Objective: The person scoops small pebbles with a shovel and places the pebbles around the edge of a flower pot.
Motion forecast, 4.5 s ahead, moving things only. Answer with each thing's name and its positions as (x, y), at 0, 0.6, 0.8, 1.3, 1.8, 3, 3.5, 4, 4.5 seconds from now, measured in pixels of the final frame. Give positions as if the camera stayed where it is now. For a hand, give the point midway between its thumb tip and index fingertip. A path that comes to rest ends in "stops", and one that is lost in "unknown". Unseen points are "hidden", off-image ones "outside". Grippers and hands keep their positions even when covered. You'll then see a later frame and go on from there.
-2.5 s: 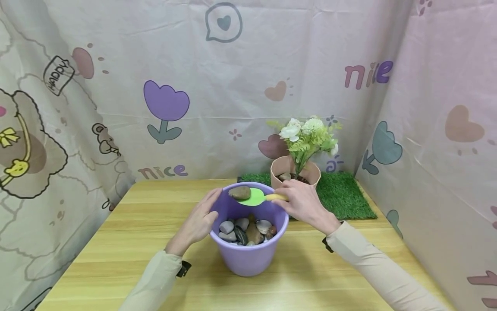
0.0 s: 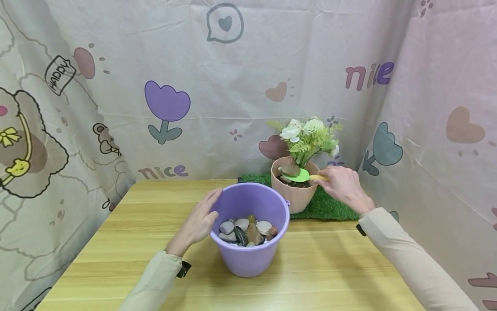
right hand: (311, 182) (307, 183) (308, 181) (313, 183) (315, 183) (322, 180) (312, 179) (305, 182) (314, 182)

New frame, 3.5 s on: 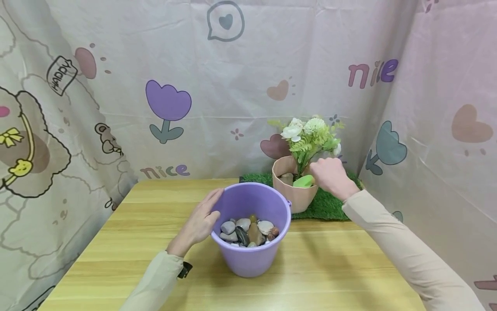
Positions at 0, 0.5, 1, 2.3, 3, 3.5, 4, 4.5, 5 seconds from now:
green shovel with wooden handle: (309, 181) (304, 181) (310, 179) (276, 183) (255, 214) (252, 224) (252, 217) (249, 215) (251, 210)
small light gray pebble: (228, 227) (228, 227) (228, 227) (228, 227) (228, 227) (228, 227) (229, 222) (230, 219) (230, 214)
right hand: (314, 179) (307, 181) (315, 182) (286, 191) (265, 217) (258, 222) (255, 214) (252, 211) (256, 209)

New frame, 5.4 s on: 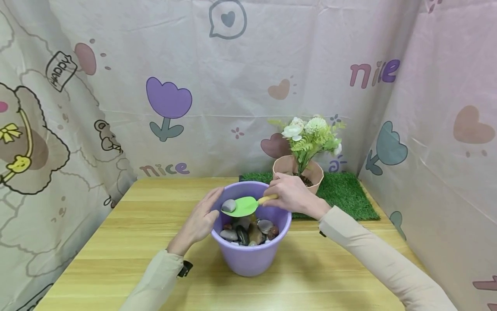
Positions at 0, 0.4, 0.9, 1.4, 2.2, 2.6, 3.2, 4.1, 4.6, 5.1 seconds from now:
green shovel with wooden handle: (252, 205) (253, 202) (258, 203) (268, 200) (293, 192) (307, 187) (328, 178) (330, 176) (325, 178) (306, 179)
small light gray pebble: (228, 206) (228, 201) (234, 200) (244, 196) (268, 186) (284, 180) (307, 171) (306, 181) stops
right hand: (258, 205) (260, 202) (267, 205) (278, 204) (304, 196) (319, 191) (338, 181) (336, 178) (334, 181) (317, 185)

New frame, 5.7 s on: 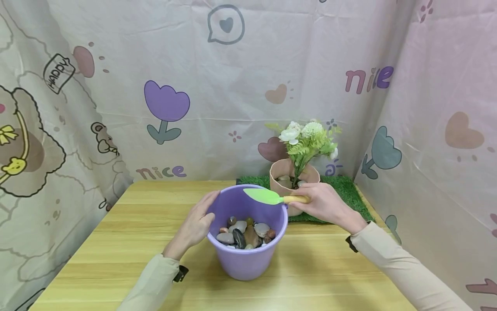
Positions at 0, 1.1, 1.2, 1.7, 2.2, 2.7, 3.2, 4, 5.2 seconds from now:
green shovel with wooden handle: (275, 198) (253, 238) (250, 235) (253, 240) (250, 235) (246, 222) (248, 216) (257, 197) (257, 200)
gray oval pebble: (225, 238) (225, 238) (225, 238) (225, 238) (226, 236) (229, 221) (229, 214) (236, 193) (236, 195)
black oblong pebble: (239, 238) (239, 238) (239, 238) (239, 238) (245, 227) (244, 234) stops
right hand: (285, 204) (265, 234) (262, 234) (263, 237) (258, 234) (250, 223) (254, 216) (265, 200) (267, 203)

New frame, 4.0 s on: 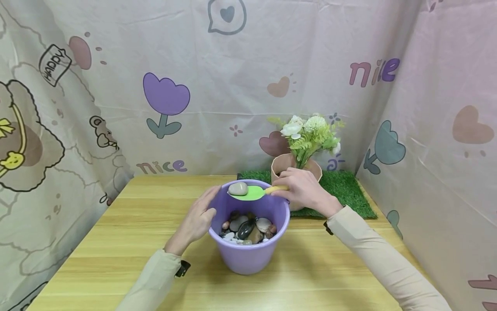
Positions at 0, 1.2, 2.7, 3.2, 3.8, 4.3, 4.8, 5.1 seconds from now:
green shovel with wooden handle: (259, 193) (259, 195) (298, 175) (306, 176) stops
gray oval pebble: (238, 188) (238, 190) (278, 169) (288, 169) (288, 175) (285, 175) hidden hidden
right hand: (267, 195) (269, 198) (309, 181) (316, 181) (315, 179) (312, 180) (313, 177) (314, 176)

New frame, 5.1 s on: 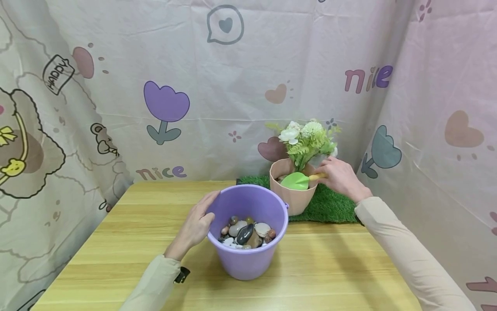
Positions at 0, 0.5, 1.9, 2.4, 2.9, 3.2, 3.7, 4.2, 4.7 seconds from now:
green shovel with wooden handle: (304, 181) (306, 177) (292, 176) (284, 179) (271, 191) (263, 202) (263, 216) (268, 228) (260, 224)
right hand: (312, 180) (315, 176) (304, 180) (295, 185) (283, 198) (276, 207) (273, 216) (276, 222) (269, 220)

